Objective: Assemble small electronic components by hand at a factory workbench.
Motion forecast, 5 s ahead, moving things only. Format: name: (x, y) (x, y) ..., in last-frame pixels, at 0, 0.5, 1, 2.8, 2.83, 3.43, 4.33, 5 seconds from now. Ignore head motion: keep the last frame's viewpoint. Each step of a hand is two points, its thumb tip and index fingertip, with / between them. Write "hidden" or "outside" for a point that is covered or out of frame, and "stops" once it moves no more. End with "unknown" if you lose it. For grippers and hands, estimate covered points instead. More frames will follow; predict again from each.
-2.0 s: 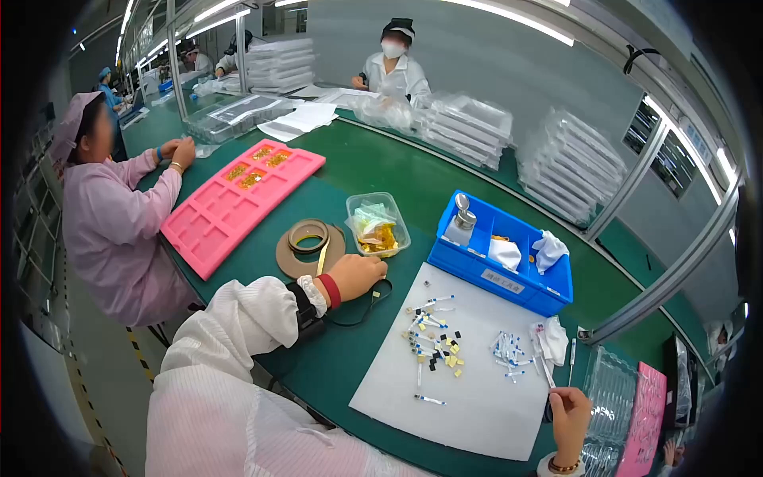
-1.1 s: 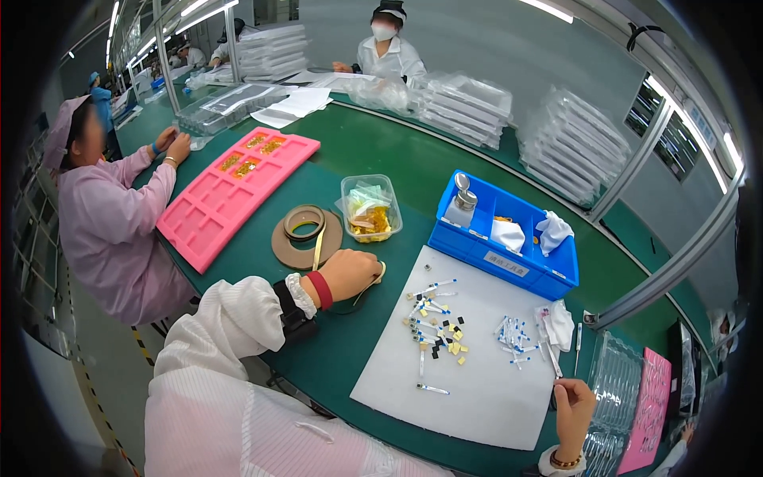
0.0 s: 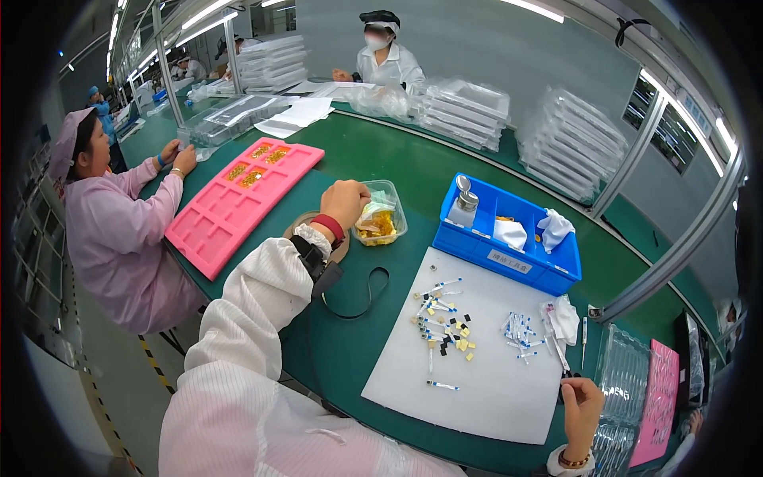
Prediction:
left hand: (366, 202)/(367, 197) (365, 200)/(348, 202) (419, 322)/(417, 318) (451, 356)/(449, 356) (451, 357)/(449, 357) (450, 359)/(449, 357) (445, 363)/(450, 359) (444, 362)/(447, 358)
right hand: (566, 389)/(565, 387) (527, 375)/(527, 369) (470, 372)/(472, 368) (459, 360)/(468, 354) (459, 361)/(467, 355) (468, 356)/(473, 354) (465, 364)/(469, 358) (464, 364)/(467, 358)

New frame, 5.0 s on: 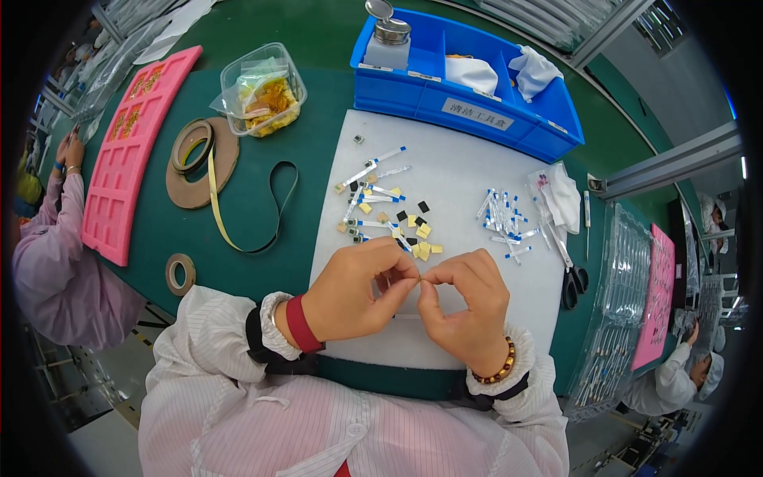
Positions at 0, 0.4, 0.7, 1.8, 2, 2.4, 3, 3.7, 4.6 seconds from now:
small black adhesive pad: (421, 278) (419, 278) (418, 280) (420, 278) (425, 272) (446, 260) (436, 259) (433, 260) (429, 277)
left hand: (404, 286)/(406, 281) (403, 286)/(404, 281) (403, 287)/(404, 282) (405, 286)/(404, 282) (406, 282)/(404, 278) (329, 175)/(326, 173) (245, 118)/(246, 118) (251, 116)/(245, 119) (405, 264)/(408, 278)
right hand: (432, 285)/(435, 280) (429, 285)/(434, 281) (429, 287)/(432, 282) (426, 284)/(431, 279) (432, 277)/(437, 272) (454, 265)/(456, 265) (445, 265)/(448, 264) (443, 266)/(446, 264) (437, 279)/(442, 273)

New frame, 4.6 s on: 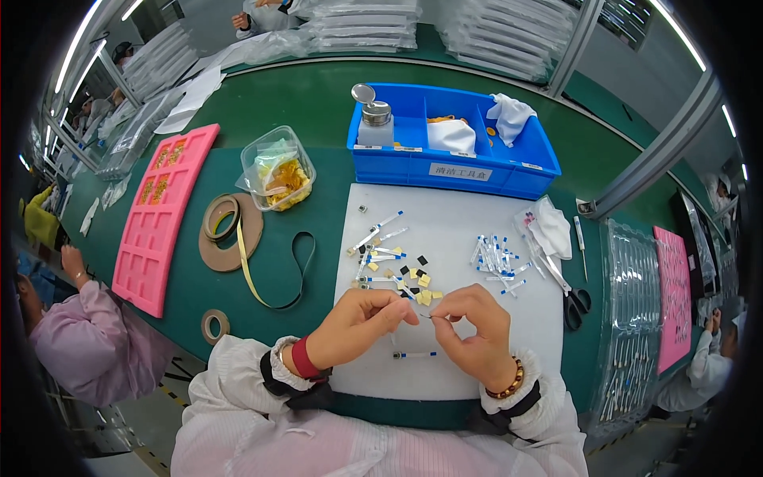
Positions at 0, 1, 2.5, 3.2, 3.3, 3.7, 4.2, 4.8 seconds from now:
small black adhesive pad: (429, 317) (420, 330) (403, 356) stops
left hand: (407, 308)/(413, 320) (412, 327)/(414, 337) (368, 383)/(386, 369) (373, 383)/(390, 367) (373, 383)/(391, 366) (376, 382)/(398, 360) (378, 383)/(398, 359) (374, 374)/(390, 361)

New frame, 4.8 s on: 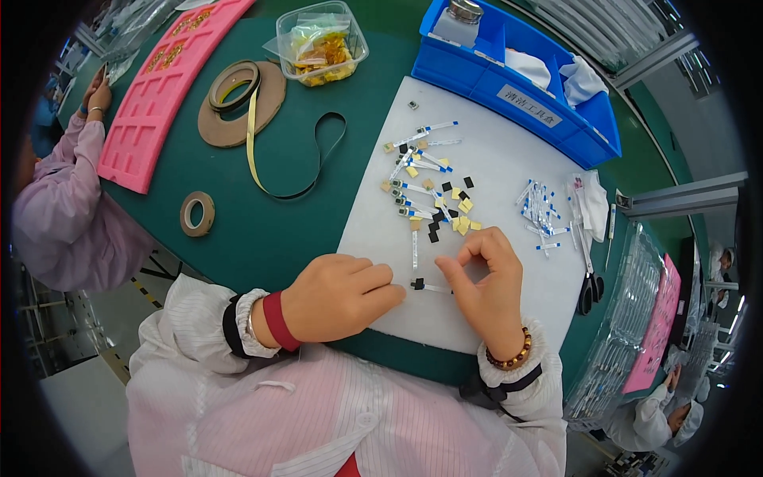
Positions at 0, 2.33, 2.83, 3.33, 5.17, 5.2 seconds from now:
white ribbon cable with sensor and blue tip: (434, 287) (632, 369) (631, 363) (630, 362) hidden hidden
right hand: (439, 263)/(464, 263) (625, 372)/(621, 379) (619, 373)/(620, 378) (615, 374)/(617, 376) (414, 318)/(424, 305) (414, 315)/(424, 302)

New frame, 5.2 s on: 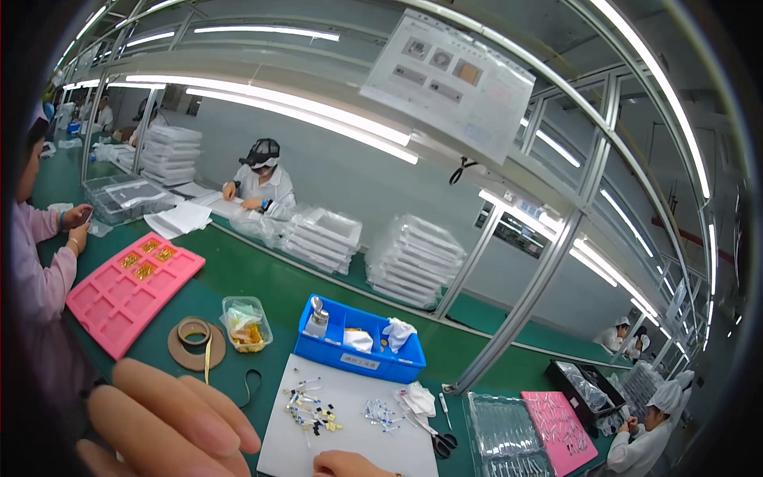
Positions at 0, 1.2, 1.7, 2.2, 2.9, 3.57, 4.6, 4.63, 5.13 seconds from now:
left hand: outside outside/(356, 440) outside outside outside outside outside outside outside

